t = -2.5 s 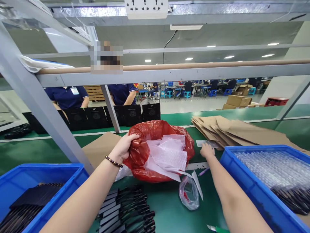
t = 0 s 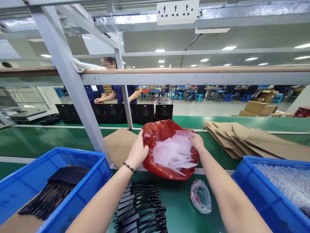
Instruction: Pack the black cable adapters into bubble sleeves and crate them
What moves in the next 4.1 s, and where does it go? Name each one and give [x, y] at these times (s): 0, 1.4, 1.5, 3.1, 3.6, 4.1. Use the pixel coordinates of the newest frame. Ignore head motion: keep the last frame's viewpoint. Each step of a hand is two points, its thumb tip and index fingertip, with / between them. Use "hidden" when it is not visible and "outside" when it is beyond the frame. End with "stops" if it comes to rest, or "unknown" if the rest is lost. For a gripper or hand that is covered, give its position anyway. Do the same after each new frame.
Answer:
brown cardboard sheet: [120, 145] [120, 145] [120, 145] [120, 145] [121, 147] [129, 136]
small whitish plastic packet: hidden hidden hidden [141, 162] [163, 153] [163, 153]

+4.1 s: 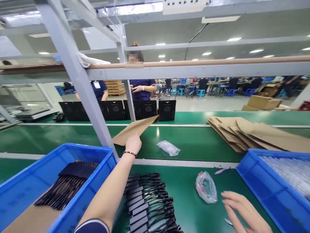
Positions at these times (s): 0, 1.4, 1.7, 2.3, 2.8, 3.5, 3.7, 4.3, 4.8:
brown cardboard sheet: [135, 131] [276, 137] stops
green-handled blade tool: [230, 223] [230, 223] [230, 223] [234, 223] [238, 223] outside outside [249, 226] outside
black cable adapter: outside outside outside outside outside outside [187, 223] [193, 228] [194, 229]
right hand: [225, 211]/[222, 205] outside/[300, 140] unknown

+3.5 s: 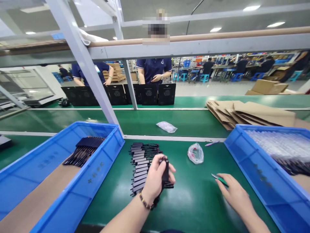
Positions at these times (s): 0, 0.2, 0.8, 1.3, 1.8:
green-handled blade tool: [221, 181] [240, 191] [223, 175] [216, 189] [215, 189]
black cable adapter: [165, 172] [176, 170] [180, 174] stops
left hand: [165, 164]/[170, 165] [172, 155]/[183, 161] [182, 166]/[185, 169] [177, 164]/[185, 170] [177, 165]/[185, 170]
right hand: [217, 180]/[216, 177] [213, 180]/[211, 177] [218, 174]/[214, 170] [188, 169]/[190, 176] [187, 169]/[190, 176]

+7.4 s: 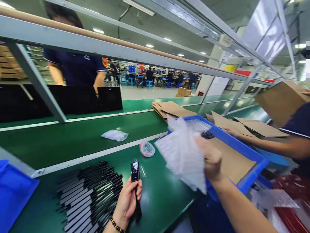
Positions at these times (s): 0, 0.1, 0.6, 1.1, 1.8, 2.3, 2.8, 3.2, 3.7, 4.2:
green-handled blade tool: hidden hidden [191, 169] [181, 177] [162, 191] [161, 176] [158, 178] [164, 176] hidden hidden
black cable adapter: [135, 172] [131, 171] [130, 172] [137, 176] [140, 174] [148, 181] [146, 179] [149, 169] [149, 172] [145, 167]
bunch of bubble sleeves: [183, 151] [148, 156] [148, 160] [148, 156] stops
clear bubble sleeve: hidden hidden hidden hidden [152, 165] [153, 161] [149, 172] [152, 164] [152, 171] [147, 169]
left hand: [140, 180]/[138, 178] [136, 180]/[134, 177] [134, 180]/[133, 177] [141, 182]/[142, 179] [143, 183]/[144, 177] [147, 192]/[148, 185] [146, 187]/[148, 175] [150, 190]/[152, 180] [148, 181]/[152, 177] [147, 172]/[149, 172]
right hand: [185, 152]/[182, 142] [175, 152]/[170, 144] [168, 173]/[165, 159] [170, 170]/[164, 163] [152, 169]/[154, 176] [157, 156]/[160, 164] [148, 180]/[155, 186] [150, 171]/[158, 177] [153, 175]/[160, 177] [149, 174]/[154, 174]

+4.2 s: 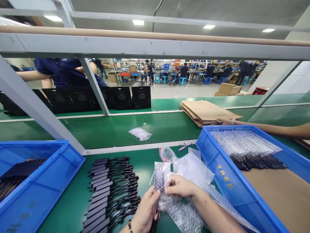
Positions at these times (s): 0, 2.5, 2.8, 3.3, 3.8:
black cable adapter: [160, 181] [202, 187] [189, 169] [205, 181] [221, 200]
bunch of bubble sleeves: [193, 178] [176, 172] [169, 174] [171, 172] [172, 170]
clear bubble sleeve: [162, 184] [208, 192] [192, 170] [203, 193] [217, 210]
left hand: [161, 190]/[164, 189] [200, 204]/[203, 200] [188, 205]/[191, 200] [202, 224]/[205, 202] [198, 211]/[194, 192]
right hand: [163, 193]/[170, 194] [202, 176]/[205, 179] [185, 159]/[188, 161] [200, 170]/[203, 174] [223, 194]/[221, 193]

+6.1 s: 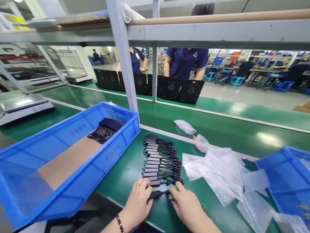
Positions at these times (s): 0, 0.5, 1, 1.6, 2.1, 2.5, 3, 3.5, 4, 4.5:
green-handled blade tool: [201, 206] [203, 202] [204, 204] hidden hidden hidden [216, 182] [256, 199] [296, 209] [253, 202]
black cable adapter: [155, 194] [188, 167] [192, 173] [193, 176] [194, 177] [192, 173] [190, 172] [197, 174] [206, 181] [209, 189]
clear bubble sleeve: [256, 181] [256, 181] [256, 181] [256, 181] [256, 181] [256, 181] [256, 181] [256, 181] [274, 178] [238, 192]
clear protective film strip: hidden hidden hidden hidden hidden hidden [200, 183] [208, 193] hidden hidden
left hand: [149, 195]/[153, 195] [189, 160]/[182, 160] [186, 162]/[196, 174] [192, 168]/[197, 176] [192, 169]/[196, 177] [190, 165]/[194, 174] [188, 163]/[192, 172] [200, 190]/[202, 180] [208, 195]/[211, 188] [206, 199]/[212, 197]
right hand: [178, 198]/[173, 197] [189, 191]/[197, 205] [193, 198]/[199, 203] [204, 173]/[203, 181] [202, 172]/[203, 183] [205, 177]/[211, 190] [205, 175]/[207, 182] [242, 188]/[249, 192] [277, 197]/[268, 190] [249, 195]/[239, 189]

